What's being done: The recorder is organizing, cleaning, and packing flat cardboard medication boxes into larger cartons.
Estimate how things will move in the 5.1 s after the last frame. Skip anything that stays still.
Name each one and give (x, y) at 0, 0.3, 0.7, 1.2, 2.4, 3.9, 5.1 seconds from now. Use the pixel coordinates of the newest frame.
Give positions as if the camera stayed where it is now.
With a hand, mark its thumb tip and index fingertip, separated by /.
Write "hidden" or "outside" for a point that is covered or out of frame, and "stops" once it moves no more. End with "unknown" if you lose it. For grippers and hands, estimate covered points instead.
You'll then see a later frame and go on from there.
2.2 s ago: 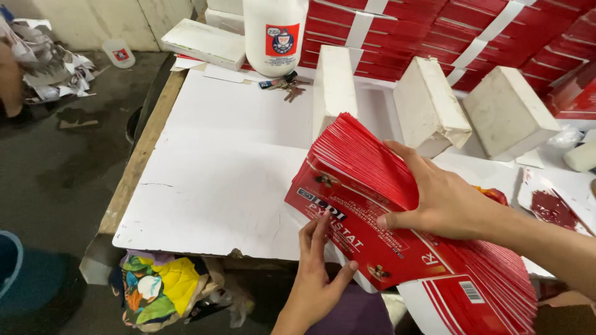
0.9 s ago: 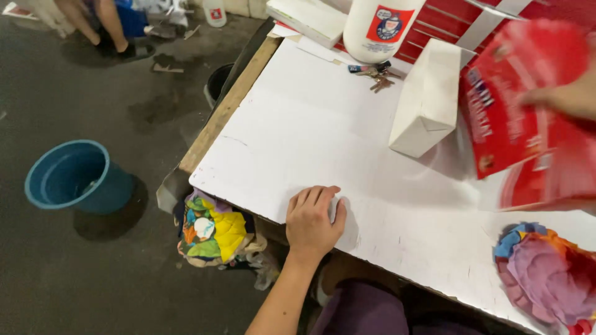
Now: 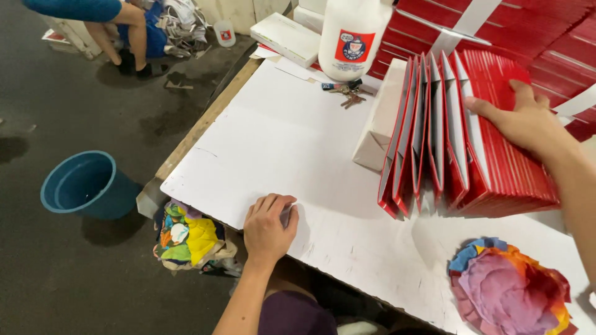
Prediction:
stack of flat red medication boxes: (470, 135) (460, 139) (456, 137) (456, 137) (443, 139) (457, 144) (424, 211)
left hand: (294, 209)/(293, 202) (295, 209)/(294, 203) (295, 208)/(294, 202) (291, 208)/(291, 202) (292, 208)/(293, 202) (288, 206)/(290, 201) (380, 226)/(360, 170)
right hand: (468, 105)/(518, 82) (445, 106)/(495, 76) (440, 104)/(492, 72) (454, 101)/(503, 74) (428, 104)/(482, 76) (434, 102)/(480, 61) (458, 271)/(483, 223)

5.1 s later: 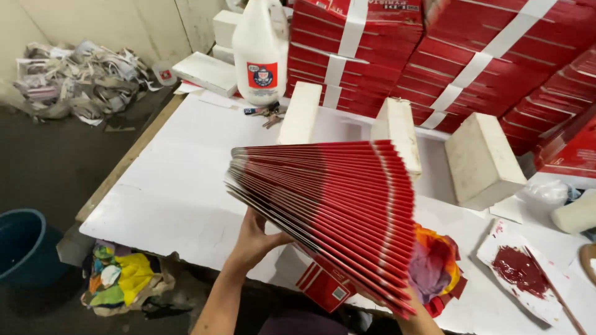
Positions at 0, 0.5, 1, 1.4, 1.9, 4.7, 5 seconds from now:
stack of flat red medication boxes: (331, 214) (327, 216) (286, 202) (282, 203) (296, 192) outside outside
left hand: (297, 235)/(277, 188) (290, 234)/(284, 206) (267, 249)/(266, 224) (264, 228)/(269, 211) (279, 229)/(291, 201) outside outside

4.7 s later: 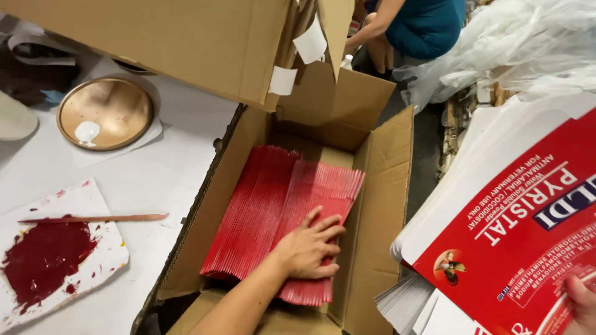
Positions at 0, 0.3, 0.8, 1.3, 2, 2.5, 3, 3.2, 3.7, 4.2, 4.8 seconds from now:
stack of flat red medication boxes: (508, 233) (484, 217) (423, 233) (393, 253) (377, 255) (357, 248) (348, 239) (350, 244) (349, 239) (354, 226) (365, 230)
left hand: (335, 273)/(332, 257) (334, 257)/(330, 238) (329, 248)/(325, 237) (326, 245)/(322, 236) (324, 242)/(323, 233) (324, 238)/(324, 227) (323, 237)/(326, 223) (321, 239)/(322, 229) (321, 238)/(323, 221) (326, 292)/(336, 222) (341, 309)/(350, 238)
right hand: outside (550, 265)/(548, 248) (459, 225)/(470, 196) (418, 254)/(443, 228) (379, 235)/(424, 205) (350, 222)/(384, 190) (325, 205)/(362, 180) (331, 170)/(347, 144) (332, 159)/(341, 151) (330, 145)/(338, 146) (294, 155)/(309, 145)

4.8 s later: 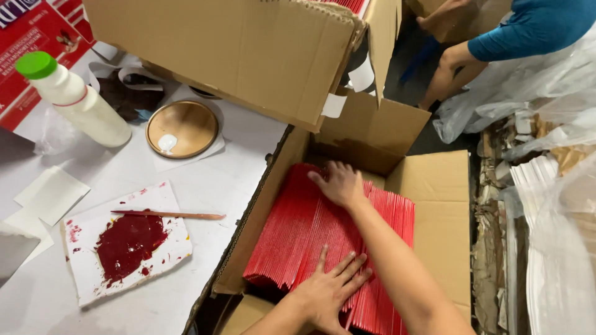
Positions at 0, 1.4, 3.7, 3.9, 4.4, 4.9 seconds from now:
stack of flat red medication boxes: (384, 261) (382, 313) stops
left hand: outside/(367, 267) outside outside outside outside outside
right hand: (313, 173)/(330, 162) (358, 256)/(358, 244) outside outside outside outside

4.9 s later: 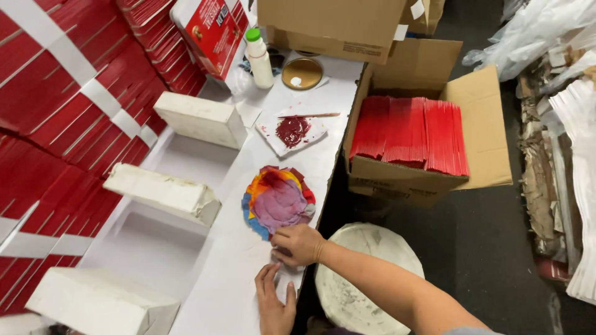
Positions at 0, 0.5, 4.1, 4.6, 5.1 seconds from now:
left hand: (291, 282)/(277, 263) (297, 283)/(283, 270) outside outside outside
right hand: (274, 252)/(277, 244) (333, 289)/(328, 279) unknown

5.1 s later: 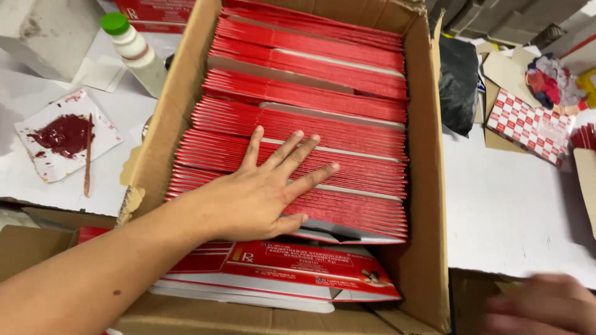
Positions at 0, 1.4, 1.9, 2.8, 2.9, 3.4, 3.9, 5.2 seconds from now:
stack of flat red medication boxes: (284, 223) (282, 230) (278, 231) (291, 222) (292, 219) (287, 223) (287, 222) (283, 242)
left hand: (304, 222)/(335, 164) (314, 161)/(335, 159) (306, 293)/(324, 177) (314, 255)/(333, 157) (319, 277)/(339, 148) (303, 249)/(338, 158) (301, 247)/(321, 158) (306, 253)/(310, 180)
right hand: (501, 331)/(500, 317) (374, 295)/(377, 174) (367, 287)/(369, 184) (333, 260)/(340, 158) (334, 262)/(340, 159) (321, 317)/(316, 175) (314, 284)/(325, 157) (324, 304)/(332, 191)

